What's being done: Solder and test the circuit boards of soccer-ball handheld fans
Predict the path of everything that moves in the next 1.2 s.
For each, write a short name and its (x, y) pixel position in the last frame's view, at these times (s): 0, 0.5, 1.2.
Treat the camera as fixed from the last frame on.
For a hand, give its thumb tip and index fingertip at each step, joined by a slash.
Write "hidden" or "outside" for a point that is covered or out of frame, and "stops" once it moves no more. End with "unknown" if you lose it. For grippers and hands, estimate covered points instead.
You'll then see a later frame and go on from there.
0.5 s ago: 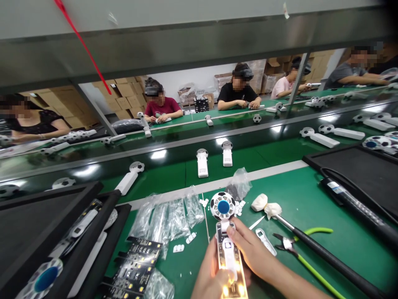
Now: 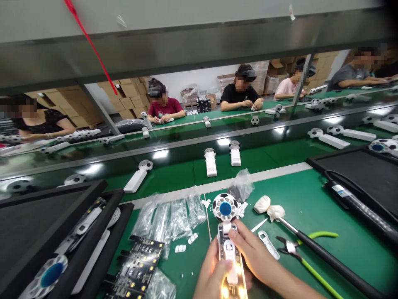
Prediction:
left hand: (232, 255)/(223, 233) (233, 256)/(226, 235) (238, 281)/(226, 234)

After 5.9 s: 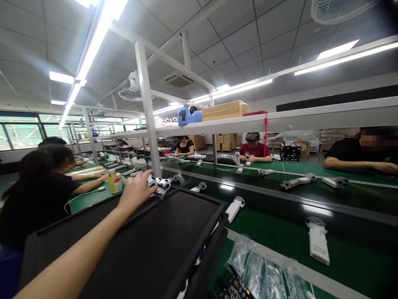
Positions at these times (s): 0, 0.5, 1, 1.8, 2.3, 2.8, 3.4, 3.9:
soccer-ball handheld fan: (159, 186) (247, 205) outside outside outside outside outside outside
left hand: (157, 185)/(152, 172) (240, 165)/(229, 162) (360, 248)/(333, 226) outside outside outside outside outside

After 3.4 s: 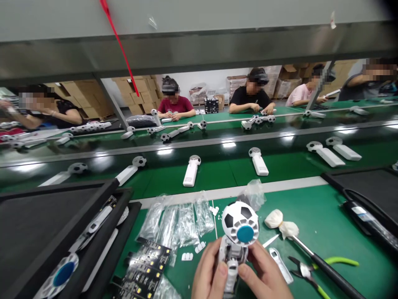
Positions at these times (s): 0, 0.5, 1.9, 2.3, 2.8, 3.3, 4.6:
soccer-ball handheld fan: (234, 252) (235, 247) (232, 249) (230, 252) (229, 254) (213, 253) (216, 256)
thin white plastic pry stick: (270, 242) (270, 242) (270, 242) (270, 242) (270, 242) (270, 242) (254, 226)
left hand: (222, 262)/(224, 240) (235, 266)/(229, 237) (223, 251)/(233, 258) (219, 253)/(238, 265) (220, 254)/(246, 268) (217, 250)/(221, 241) (206, 246)/(224, 245)
right hand: (240, 267)/(234, 242) (240, 244)/(236, 248) (238, 250)/(240, 256) (239, 248)/(240, 259) (238, 248)/(238, 260) (281, 235)/(276, 234) (266, 236)/(257, 236)

